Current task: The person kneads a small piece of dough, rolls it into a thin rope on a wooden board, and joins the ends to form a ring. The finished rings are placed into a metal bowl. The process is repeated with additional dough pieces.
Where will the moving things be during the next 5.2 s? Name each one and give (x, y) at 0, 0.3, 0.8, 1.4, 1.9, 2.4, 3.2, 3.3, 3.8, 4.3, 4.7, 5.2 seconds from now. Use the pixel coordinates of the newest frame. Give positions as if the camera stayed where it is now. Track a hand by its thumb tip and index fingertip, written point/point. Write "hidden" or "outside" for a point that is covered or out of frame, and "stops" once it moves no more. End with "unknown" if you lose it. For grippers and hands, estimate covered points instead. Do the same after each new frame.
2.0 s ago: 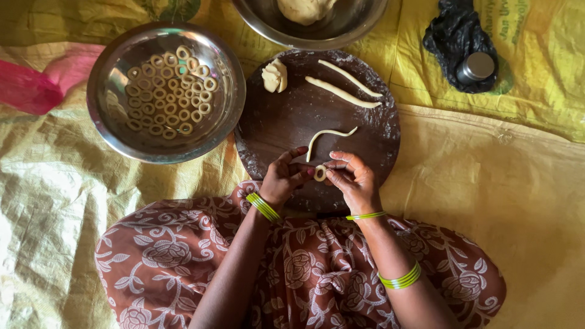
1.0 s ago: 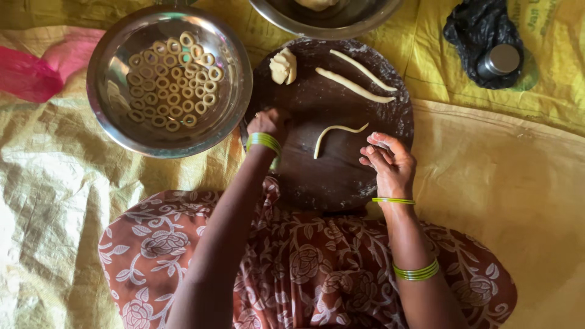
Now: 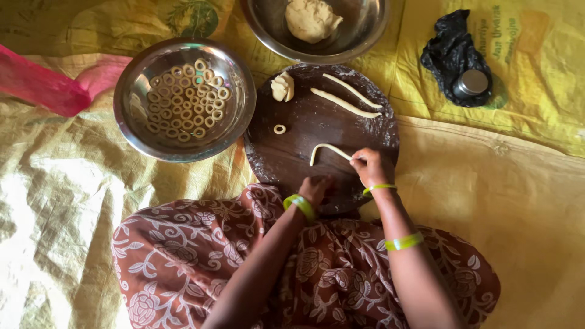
thin dough rope: (329, 146) (329, 153) (326, 158) (329, 164) (327, 158) (329, 159) (329, 175) (331, 173) (338, 131) stops
small dough ring: hidden hidden hidden hidden hidden hidden (310, 176) (310, 176) (324, 160) (329, 168) (328, 171) (323, 172)
left hand: (332, 174)/(336, 177) (325, 156)/(330, 154) (320, 157)/(324, 152) (323, 160)/(323, 153) (324, 161)/(327, 155) (326, 169)/(327, 159) (311, 169)/(314, 150) (305, 166)/(309, 148) (315, 158)/(310, 148) (317, 169)/(317, 152) (320, 177)/(317, 147) (315, 170)/(311, 146)
right hand: (351, 161)/(354, 158) (361, 169)/(355, 166) (353, 158)/(350, 151) (342, 165)/(338, 162) (335, 171)/(332, 167) (336, 170)/(334, 167) (332, 180)/(338, 159) (334, 177)/(331, 172) (326, 171)/(327, 156) (330, 172)/(329, 159) (326, 176)/(329, 167) (330, 176)/(328, 165)

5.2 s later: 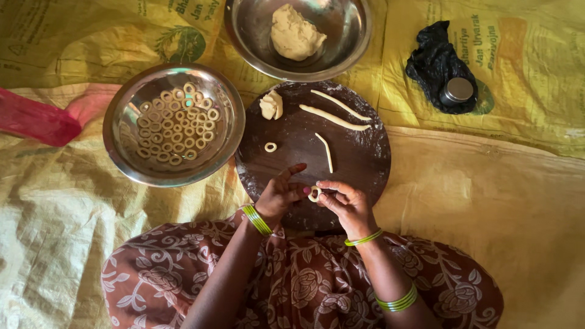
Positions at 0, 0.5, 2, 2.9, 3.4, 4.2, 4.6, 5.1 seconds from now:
thin dough rope: (327, 151) (327, 151) (327, 151) (327, 151) (324, 157) (331, 184) stops
small dough ring: (314, 194) (314, 193) (314, 192) (272, 172) (266, 163) stops
left hand: (307, 192)/(303, 167) (311, 192)/(289, 160) (307, 195)/(307, 172) (275, 171)/(264, 173) (276, 187)/(282, 182) (324, 177)/(326, 169) (324, 176)/(321, 175) (323, 183)/(319, 161)
right hand: (322, 197)/(320, 186) (320, 198)/(320, 186) (326, 197)/(324, 188) (343, 169)/(336, 163) (333, 175)/(332, 170) (358, 180)/(356, 173) (343, 187)/(344, 179) (340, 190)/(337, 183)

